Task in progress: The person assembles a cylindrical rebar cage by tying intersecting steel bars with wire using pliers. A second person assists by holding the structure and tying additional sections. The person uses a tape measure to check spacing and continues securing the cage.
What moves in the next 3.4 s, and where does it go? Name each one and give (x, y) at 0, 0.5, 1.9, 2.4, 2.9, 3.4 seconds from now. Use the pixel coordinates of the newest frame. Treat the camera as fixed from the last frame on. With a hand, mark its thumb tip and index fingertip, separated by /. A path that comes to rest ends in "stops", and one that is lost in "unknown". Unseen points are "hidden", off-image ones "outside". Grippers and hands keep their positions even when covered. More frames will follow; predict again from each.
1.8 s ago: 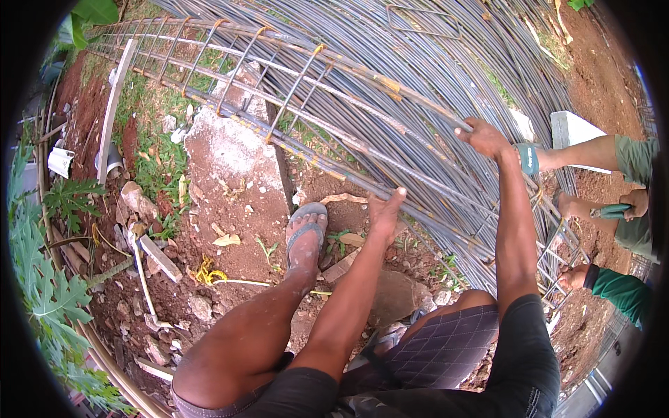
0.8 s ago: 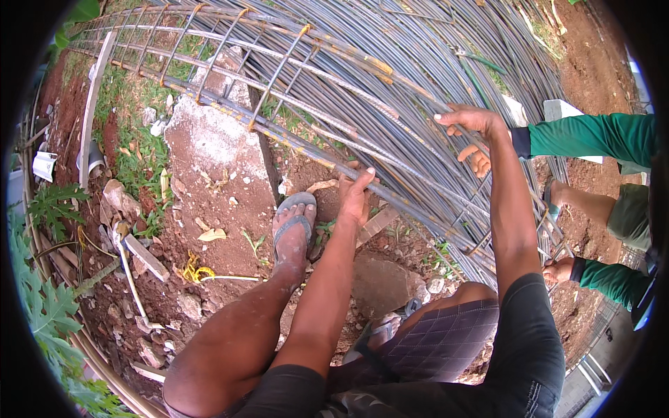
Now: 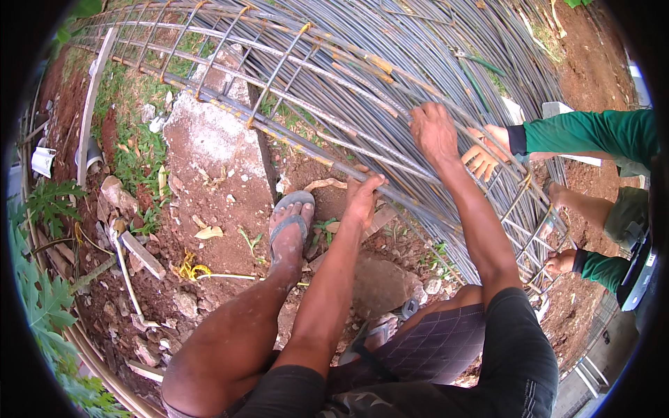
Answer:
left hand: (380, 177)/(366, 168) (375, 162)/(366, 154) (353, 154)/(354, 159) (353, 141)/(359, 155) (355, 140)/(360, 147) (350, 139)/(341, 151)
right hand: (412, 122)/(415, 116) (415, 112)/(414, 97) (399, 99)/(394, 81) (401, 97)/(395, 81) (392, 109)/(388, 88) (419, 179)/(425, 161)

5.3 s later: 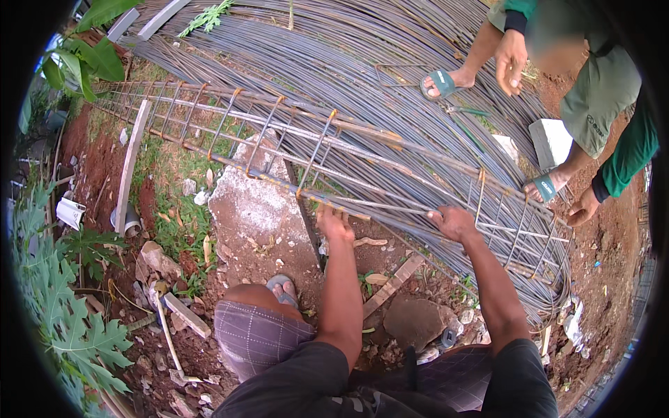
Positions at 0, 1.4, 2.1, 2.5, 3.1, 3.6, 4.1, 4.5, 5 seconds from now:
rebar cage: (350, 167) (362, 165) (353, 162) (357, 165) (366, 159) (359, 160) (356, 161) (351, 157) (345, 161)
left hand: (324, 202)/(323, 198) (335, 186)/(334, 188) (324, 180)/(326, 182) (329, 183)/(330, 185) (320, 196)/(339, 185) (308, 203)/(327, 184) (318, 191)/(327, 202) (313, 162)/(285, 167) (316, 132)/(313, 105)
right hand: (429, 216)/(439, 218) (459, 222)/(457, 232) (512, 244)/(516, 250) (510, 250)/(513, 263) (512, 242)/(515, 257) (503, 243)/(506, 256) (485, 241)/(491, 255) (482, 238)/(489, 251) (478, 241)/(485, 253)

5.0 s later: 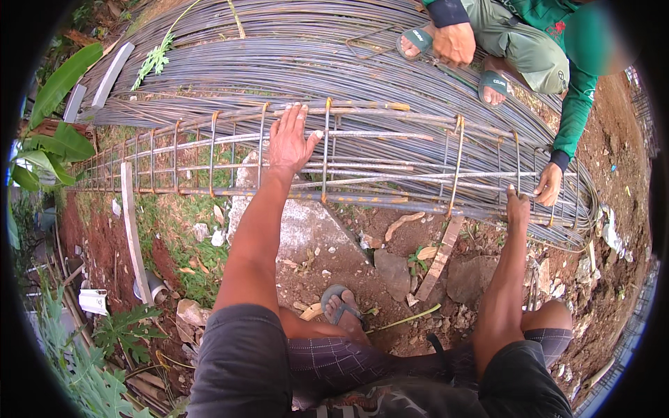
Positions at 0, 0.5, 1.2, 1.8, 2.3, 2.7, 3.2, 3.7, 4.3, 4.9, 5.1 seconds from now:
rebar cage: (358, 154) (350, 160) (355, 168) (363, 163) (352, 168) (356, 171) (350, 169) (348, 169) stops
left hand: (316, 134)/(303, 108) (299, 139)/(285, 112) (293, 141)/(280, 114) (301, 138)/(288, 112) (230, 160)/(214, 141) (219, 173)/(206, 160) stops
right hand: (510, 187)/(518, 196) (501, 188)/(511, 198) (491, 192)/(503, 206) (583, 229)/(588, 230) (541, 192)/(537, 212) (546, 195)/(547, 213) (537, 189)/(536, 208) (528, 185)/(525, 206) (506, 187)/(504, 202) (491, 188)/(486, 203) (492, 187)/(487, 202)

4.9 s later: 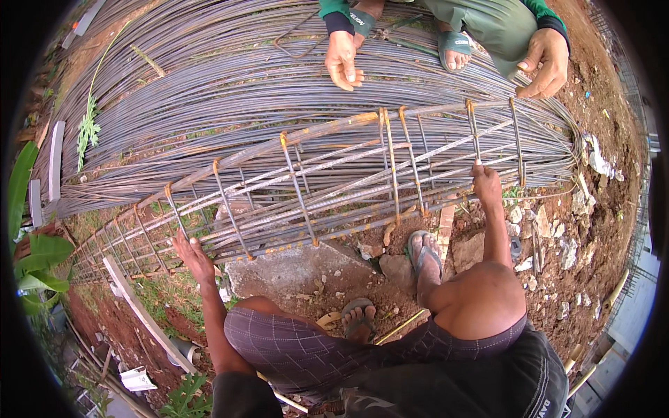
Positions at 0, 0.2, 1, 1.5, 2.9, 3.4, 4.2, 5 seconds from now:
rebar cage: (319, 185) (320, 180) (320, 180) (246, 185) (339, 183) stops
black and yellow tape measure: (517, 246) (517, 246) (517, 246) (517, 246) (421, 262) (431, 267) (526, 185) (534, 170)
left hand: (193, 239)/(180, 229) (195, 235)/(181, 226) (184, 224)/(187, 240) (167, 232)/(161, 216) (444, 263)/(436, 244) (449, 271)/(442, 249) (412, 219)/(408, 211) (382, 217)/(380, 209)
right hand: (477, 160)/(475, 174) (478, 158)/(475, 173) (474, 168)/(472, 177) (535, 239)/(540, 237) (478, 258)/(463, 224) (457, 275)/(442, 254) (535, 201)/(530, 174) (545, 182)/(534, 163)

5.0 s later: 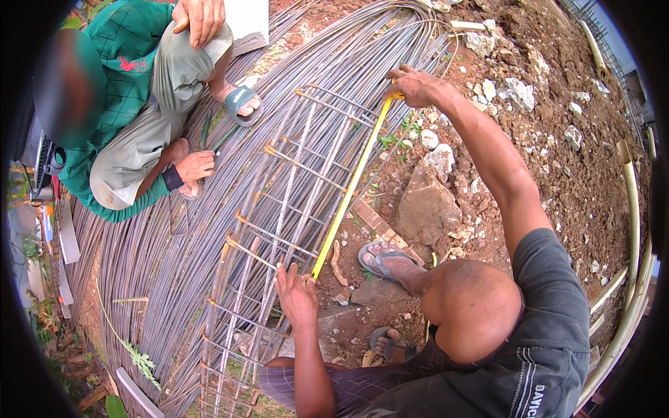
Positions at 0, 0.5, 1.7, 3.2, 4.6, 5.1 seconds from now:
black and yellow tape measure: (397, 93) (434, 130) hidden hidden hidden (472, 172)
left hand: (310, 282)/(305, 278) (344, 279)/(334, 263) (320, 276)/(317, 267) (306, 270)/(307, 271) (225, 242)/(233, 249) (226, 243)/(241, 253)
right hand: (410, 93)/(383, 95) (443, 135)/(411, 118) (385, 102)/(395, 104) (377, 105)/(377, 113) (250, 242)/(247, 222) (245, 245)/(245, 231)

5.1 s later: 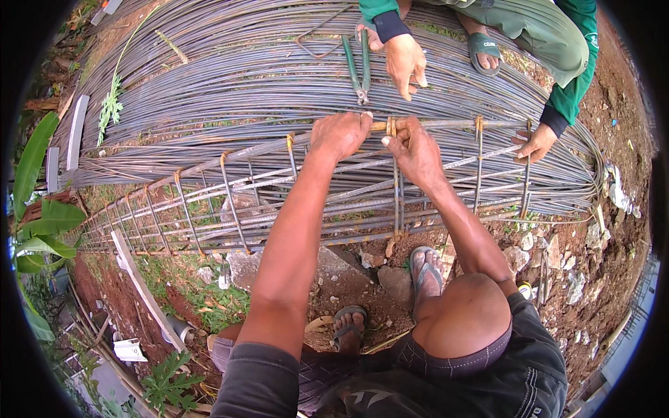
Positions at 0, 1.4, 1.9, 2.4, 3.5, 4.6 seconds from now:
rebar cage: (319, 186) (332, 190) (320, 190) (324, 184) (335, 181) (324, 176)
left hand: (369, 115)/(358, 135) (383, 118)/(378, 119) (287, 176)/(285, 169) (277, 205)/(276, 197) (286, 200)/(277, 204) (282, 203)/(277, 193)
right hand: (387, 139)/(398, 131) (463, 196)/(479, 176) (472, 194)/(485, 170) (487, 182)/(487, 174) (407, 228)/(409, 219) (405, 213)/(390, 204)

